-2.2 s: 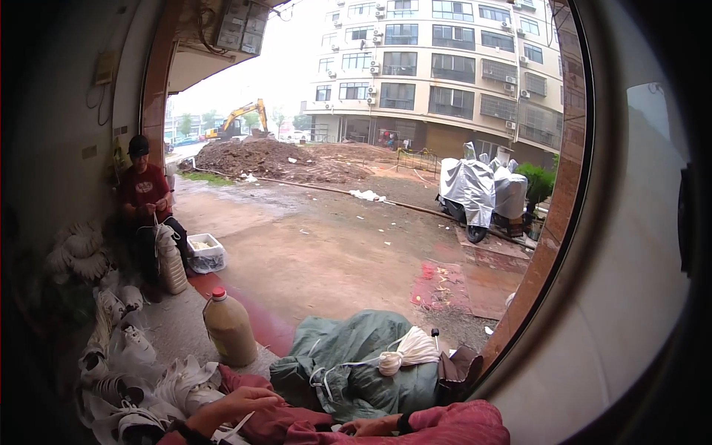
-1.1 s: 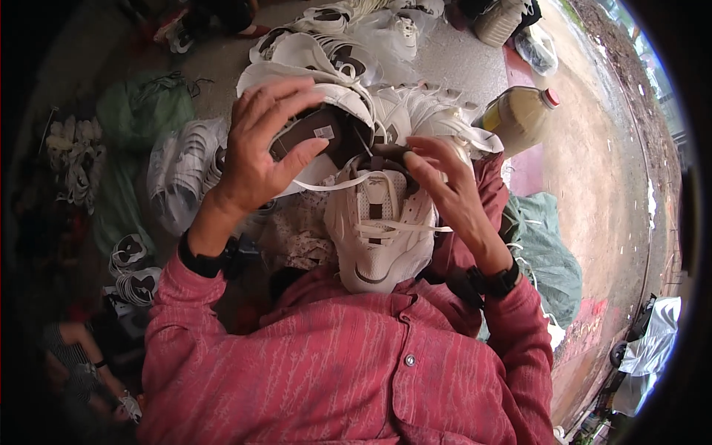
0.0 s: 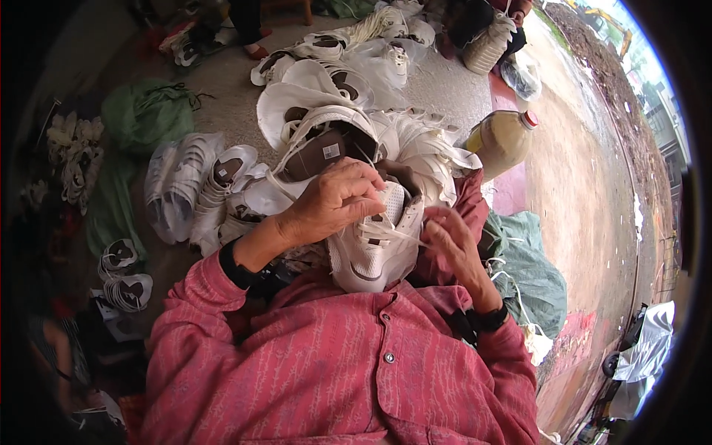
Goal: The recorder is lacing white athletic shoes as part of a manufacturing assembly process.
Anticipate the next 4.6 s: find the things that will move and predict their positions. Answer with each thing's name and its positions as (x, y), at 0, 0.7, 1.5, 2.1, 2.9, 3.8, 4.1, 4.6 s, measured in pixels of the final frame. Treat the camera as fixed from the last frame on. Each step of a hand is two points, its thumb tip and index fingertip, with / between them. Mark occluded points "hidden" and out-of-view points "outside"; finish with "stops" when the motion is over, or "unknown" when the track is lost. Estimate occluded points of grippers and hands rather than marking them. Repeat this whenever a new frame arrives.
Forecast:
white flat shoelace: (384, 230) (379, 227) (379, 224) (370, 225) (371, 224) (386, 231) (390, 229) (381, 223)
left hand: (378, 211)/(370, 206) (186, 195)/(190, 202) (130, 117)/(137, 99) (119, 191)/(119, 179) (323, 183)/(331, 182) (398, 204)/(402, 197) (397, 214)/(398, 206) (387, 221)/(384, 208)
right hand: (433, 224)/(430, 208) (578, 214)/(576, 200) (577, 223)/(574, 214) (516, 205)/(510, 203) (422, 238)/(420, 232) (397, 232)/(403, 233) (398, 226)/(393, 232) (393, 235)/(404, 209)

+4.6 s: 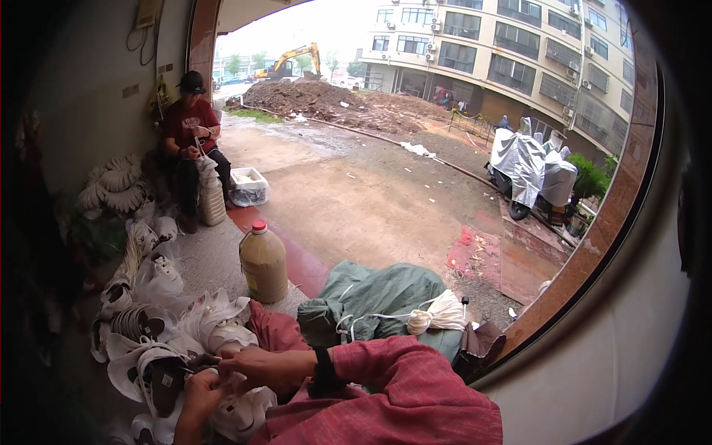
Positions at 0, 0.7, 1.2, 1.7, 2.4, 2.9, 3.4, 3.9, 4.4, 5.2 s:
white flat shoelace: (230, 392) (233, 394) (210, 386) (221, 382) (221, 396) (227, 387) (232, 400) (238, 394) (236, 393) (228, 403)
left hand: (232, 387)/(224, 382) (211, 377)/(210, 374) (180, 372)/(183, 370) (186, 375)/(191, 383) (173, 411)/(166, 399) (123, 428)/(134, 425) (185, 368)/(196, 335) (187, 363)/(194, 329) (190, 362)/(198, 345) (187, 394)/(187, 393)
right hand: (240, 391)/(227, 374) (247, 392)/(234, 374) (228, 395)/(228, 390) (233, 377)/(231, 371) (212, 369)/(211, 366) (247, 310)/(238, 303) (214, 392)/(201, 372) (216, 385)/(211, 359) (214, 378)/(219, 374) (213, 375)/(214, 364)

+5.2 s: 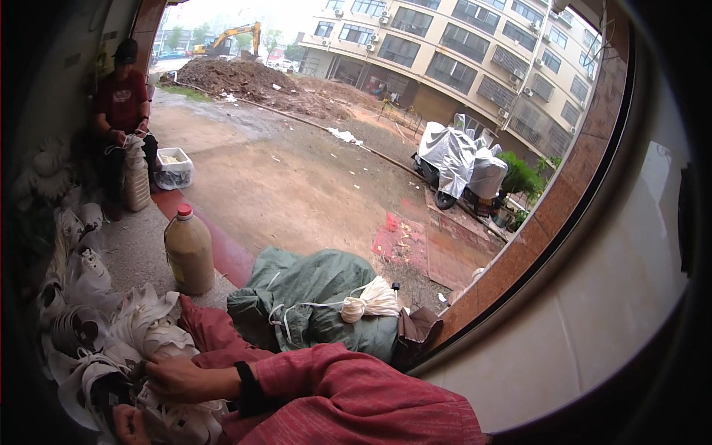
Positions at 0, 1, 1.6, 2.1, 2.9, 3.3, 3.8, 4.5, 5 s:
white flat shoelace: (178, 416) (180, 418) (181, 410) (176, 412) (177, 413) (174, 413) (175, 419) (166, 400) (177, 385)
left hand: (136, 412)/(136, 411) (140, 414)/(144, 419) (167, 421)/(169, 423) (159, 415)/(159, 422) (161, 408)/(160, 412) (158, 409)/(145, 399) (164, 424)/(151, 411) (178, 411)/(166, 412) (175, 423)/(172, 415)
right hand: (155, 386)/(154, 374) (165, 386)/(156, 379) (166, 370)/(159, 366) (183, 398)/(175, 393) (191, 413)/(185, 415) (178, 399)/(169, 399) (168, 405)/(159, 403) (146, 311)/(142, 325) (266, 167)/(262, 167)

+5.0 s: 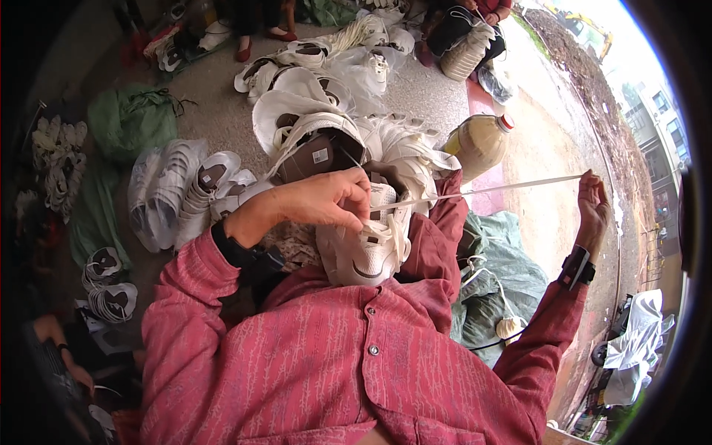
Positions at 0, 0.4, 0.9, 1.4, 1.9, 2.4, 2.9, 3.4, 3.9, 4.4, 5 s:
white flat shoelace: (384, 211) (375, 219) (379, 222) (376, 218) (374, 225) (381, 218) (370, 217) stops
left hand: (357, 233)/(362, 225) (366, 198)/(381, 187) (373, 206)/(380, 196) (376, 216)/(372, 206) (367, 179)/(363, 180) (374, 189)/(364, 185) (370, 178)/(368, 172) (396, 188)/(404, 185) (385, 166)/(389, 175) (370, 162)/(373, 171) (390, 183)/(393, 176)
right hand: (599, 180)/(598, 177) (470, 182)/(463, 182) (416, 217)/(413, 220) (445, 174)/(435, 195) (404, 212)/(405, 220) (560, 73)/(563, 78) (411, 191)/(410, 173) (402, 210)/(409, 180) (394, 190)/(387, 187) (405, 191)/(400, 194) (390, 210)/(399, 212)

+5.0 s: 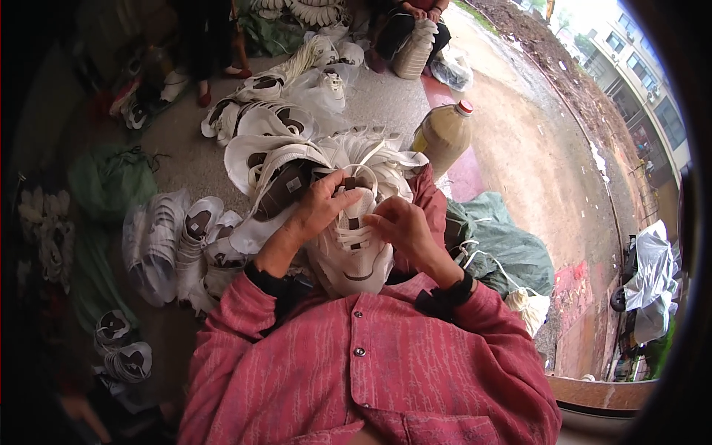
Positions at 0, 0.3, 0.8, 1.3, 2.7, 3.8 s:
white sneaker upper: (353, 236) (343, 244) (358, 249) (359, 240) (354, 240) (347, 244)
white flat shoelace: (354, 231) (341, 230) (372, 233) (373, 226) (378, 236) (353, 241)
left hand: (359, 195)/(360, 187) (331, 196)/(330, 195) (332, 206)/(334, 176) (333, 225)/(347, 180) (337, 229)/(352, 190) (346, 231)/(364, 190)
right hand: (366, 220)/(375, 219) (342, 223)/(350, 214) (379, 219)/(375, 234) (507, 201)/(491, 198) (434, 198)/(428, 191) (366, 234)/(362, 227)

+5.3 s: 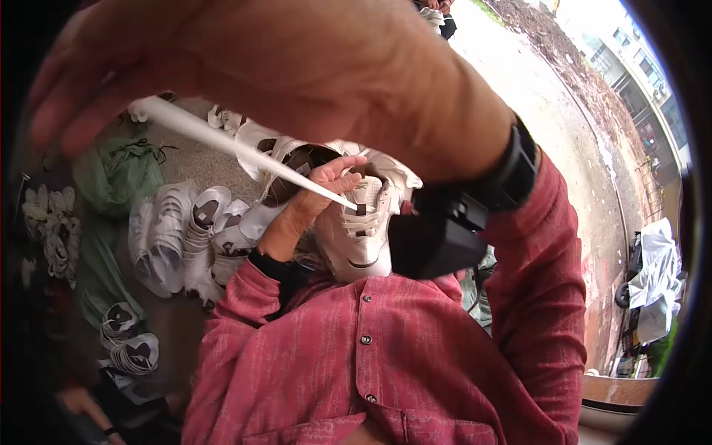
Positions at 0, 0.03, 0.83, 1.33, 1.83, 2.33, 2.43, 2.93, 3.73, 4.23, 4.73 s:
white sneaker upper: (358, 222) (354, 223) (359, 224) (349, 223) (356, 243) (342, 228) (341, 230) (357, 231) (357, 231) (359, 234) (352, 231)
white flat shoelace: (352, 207) (348, 207) (340, 212) (323, 212) (251, 262) (332, 265) (328, 240) (342, 219) (346, 217) (346, 220) (340, 217)
left hand: (360, 180)/(365, 168) (359, 180)/(365, 167) (286, 213)/(306, 207) (92, 293)/(89, 267) (83, 373)/(67, 354) (254, 229)/(269, 231) (297, 187)/(306, 190) (331, 198)/(328, 198) (337, 168)/(337, 174) (331, 181)/(334, 181) (339, 186)/(338, 187)
right hand: (192, 118)/(175, 96) (201, 107)/(184, 83) (369, 215)/(346, 192) (351, 182)/(349, 182) (240, 197)/(215, 175) (335, 188)/(339, 180) (333, 188)/(336, 177) (339, 201)/(338, 184) (342, 182)/(348, 187) (347, 196)/(343, 185) (339, 191)/(332, 176)

